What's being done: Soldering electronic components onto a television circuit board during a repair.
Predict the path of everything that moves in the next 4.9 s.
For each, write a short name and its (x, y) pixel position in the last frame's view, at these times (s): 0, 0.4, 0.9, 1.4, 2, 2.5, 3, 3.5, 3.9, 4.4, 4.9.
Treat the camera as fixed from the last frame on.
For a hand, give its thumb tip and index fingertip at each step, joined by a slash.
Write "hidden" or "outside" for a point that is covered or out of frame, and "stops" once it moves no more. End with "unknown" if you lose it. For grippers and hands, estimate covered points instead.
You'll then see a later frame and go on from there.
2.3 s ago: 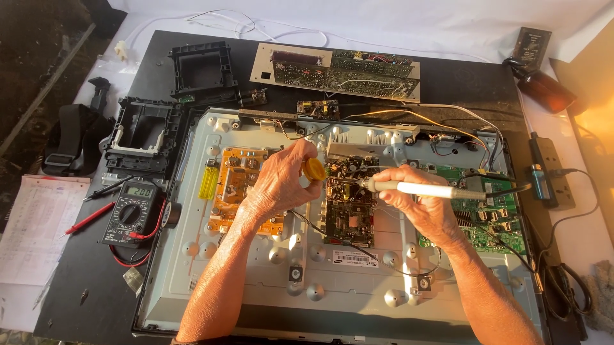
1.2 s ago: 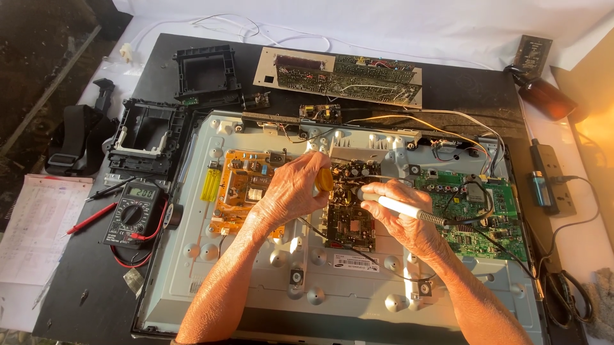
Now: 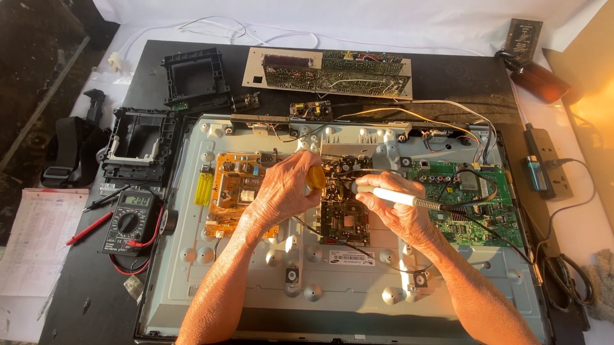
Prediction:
white-handled soldering iron: (388, 195) (388, 196) (390, 196) (392, 197) (391, 196) (395, 197) (405, 199) (408, 209) (412, 209) (405, 212) (402, 212)
right hand: (356, 194)/(357, 182) (357, 196)/(358, 183) (357, 196)/(360, 183) (356, 197)/(359, 184) (358, 196)/(360, 184) (360, 195)/(361, 184) (368, 195)/(372, 185) (368, 202)/(368, 194) (373, 201)/(374, 195) (368, 205)/(372, 197) (365, 204)/(369, 196)

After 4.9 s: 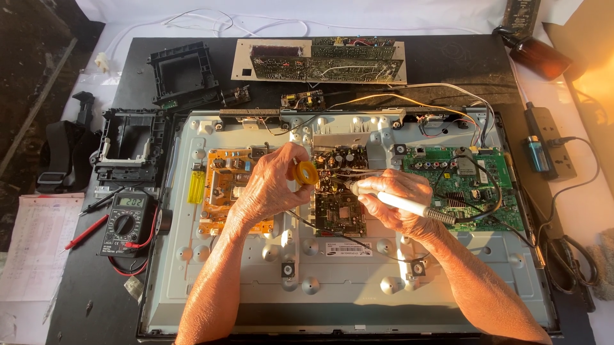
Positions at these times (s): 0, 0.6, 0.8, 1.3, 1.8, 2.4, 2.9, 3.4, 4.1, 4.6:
white-handled soldering iron: (393, 201) (392, 200) (392, 200) (392, 201) (392, 200) (393, 202) (396, 206) (390, 207) (388, 210) (386, 212)
left hand: (309, 190)/(306, 161) (307, 191)/(305, 162) (307, 190)/(305, 162) (307, 190)/(305, 163) (307, 190)/(305, 163) (307, 192)/(306, 165) (305, 194)/(305, 166) (305, 199)/(309, 172) stops
right hand: (355, 195)/(359, 187) (355, 193)/(358, 184) (353, 193)/(358, 185) (355, 194)/(360, 186) (352, 195)/(359, 187) (353, 196)/(360, 188) (357, 201)/(361, 194) (352, 202)/(358, 197) (352, 206)/(356, 201) (350, 208)/(355, 201)

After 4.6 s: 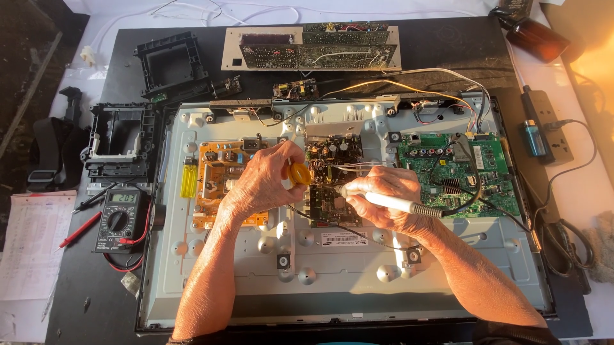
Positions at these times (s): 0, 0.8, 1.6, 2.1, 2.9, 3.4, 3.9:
yellow solder wire spool: (298, 174) (298, 173) (318, 193) (323, 202) stops
white-handled soldering iron: (381, 200) (389, 196) (429, 200) (417, 222) (414, 222) (414, 223) (423, 225)
left hand: (301, 191)/(303, 164) (299, 185)/(300, 161) (317, 207)/(322, 180) (324, 216)/(331, 189) (323, 222)/(333, 195) stops
right hand: (345, 197)/(350, 190) (353, 193)/(357, 187) (381, 211)/(383, 195) (377, 223)/(380, 213) stops

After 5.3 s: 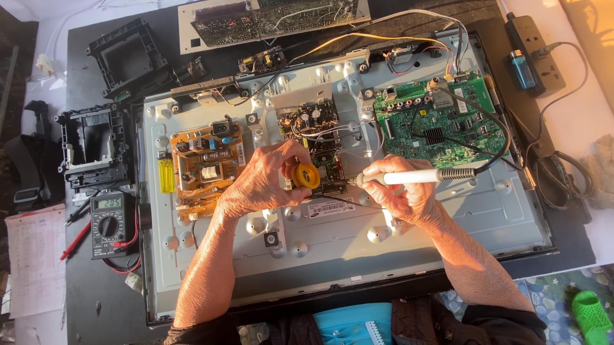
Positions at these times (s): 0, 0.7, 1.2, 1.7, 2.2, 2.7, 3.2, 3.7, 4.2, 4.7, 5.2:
white-handled soldering iron: (401, 177) (398, 179) (394, 179) (397, 180) (394, 182) (396, 181) (391, 179) (390, 178) (389, 173) (390, 167) (392, 163)
right hand: (360, 183)/(363, 173) (360, 185)/(364, 175) (358, 186)/(362, 176) (358, 188)/(361, 176) (355, 188)/(358, 176) (355, 189)/(359, 175) (354, 189)/(358, 177) (350, 191)/(352, 177) (347, 186)/(349, 174) (353, 178)/(354, 168) (354, 175)/(357, 165)

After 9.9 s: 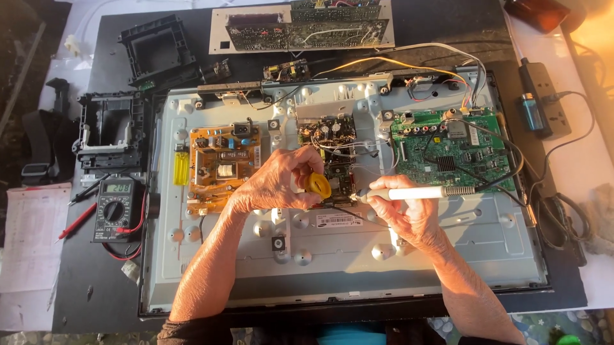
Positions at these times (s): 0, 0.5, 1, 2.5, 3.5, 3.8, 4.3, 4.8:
yellow solder wire spool: (318, 185) (320, 187) (320, 187) (324, 187) (324, 187) (321, 181) (317, 175) (316, 171)
white-handled soldering iron: (407, 194) (407, 192) (430, 202) (411, 200) (407, 198) (432, 200) (414, 195) (424, 201)
left hand: (323, 205)/(323, 173) (325, 209)/(326, 179) (324, 205)/(324, 174) (328, 207)/(328, 174) (327, 206)/(328, 174) (326, 199)/(326, 169) (322, 191)/(319, 162) (322, 186)/(318, 159)
right hand: (363, 199)/(366, 188) (365, 198)/(371, 187) (391, 200)/(395, 190) (372, 202)/(376, 192) (368, 203)/(372, 194) (389, 192)/(395, 184) (375, 190)/(383, 181) (379, 194)/(385, 187)

